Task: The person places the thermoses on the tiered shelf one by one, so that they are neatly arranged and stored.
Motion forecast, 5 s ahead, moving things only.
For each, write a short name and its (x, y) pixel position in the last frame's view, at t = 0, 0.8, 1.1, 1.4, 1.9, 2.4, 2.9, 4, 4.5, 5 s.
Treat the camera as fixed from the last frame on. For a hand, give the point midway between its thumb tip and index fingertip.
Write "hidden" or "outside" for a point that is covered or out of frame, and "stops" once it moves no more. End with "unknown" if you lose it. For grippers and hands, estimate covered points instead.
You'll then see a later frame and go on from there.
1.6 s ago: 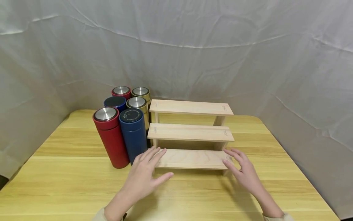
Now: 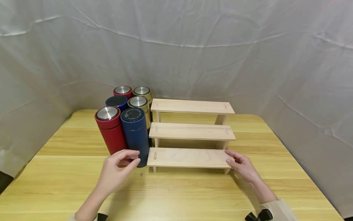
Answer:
matte red thermos with steel top: (114, 136) (114, 136) (114, 136) (114, 136) (114, 136) (114, 138) (114, 138) (113, 140) (107, 142) (104, 141)
left hand: (140, 157) (118, 150) (107, 146) (101, 141) (107, 136) (112, 135) (116, 136) (112, 139) (106, 139) (104, 140)

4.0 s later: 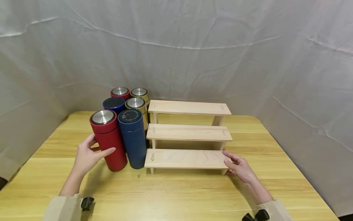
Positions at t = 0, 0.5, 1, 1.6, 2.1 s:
matte red thermos with steel top: (110, 141) (104, 143) (102, 143) (115, 142) (126, 139)
left hand: (109, 140) (103, 140) (101, 142) (115, 142) (127, 139)

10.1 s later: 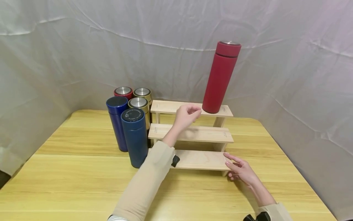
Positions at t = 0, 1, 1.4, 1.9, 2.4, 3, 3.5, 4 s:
left hand: (202, 110) (189, 127) (179, 135) (158, 140) (131, 142) (123, 133) (132, 138) (136, 142)

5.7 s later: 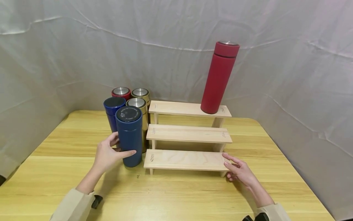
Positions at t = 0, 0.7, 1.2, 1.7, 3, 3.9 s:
matte blue thermos with black top: (130, 137) (131, 128) (133, 119) (141, 108) (173, 81) (179, 74)
left hand: (132, 142) (132, 134) (135, 127) (144, 116) (174, 88) (180, 79)

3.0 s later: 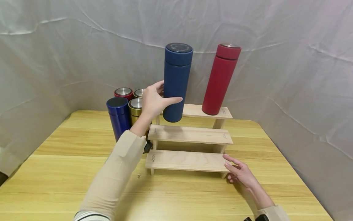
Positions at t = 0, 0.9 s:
matte blue thermos with black top: (176, 82) (182, 75)
left hand: (176, 89) (182, 80)

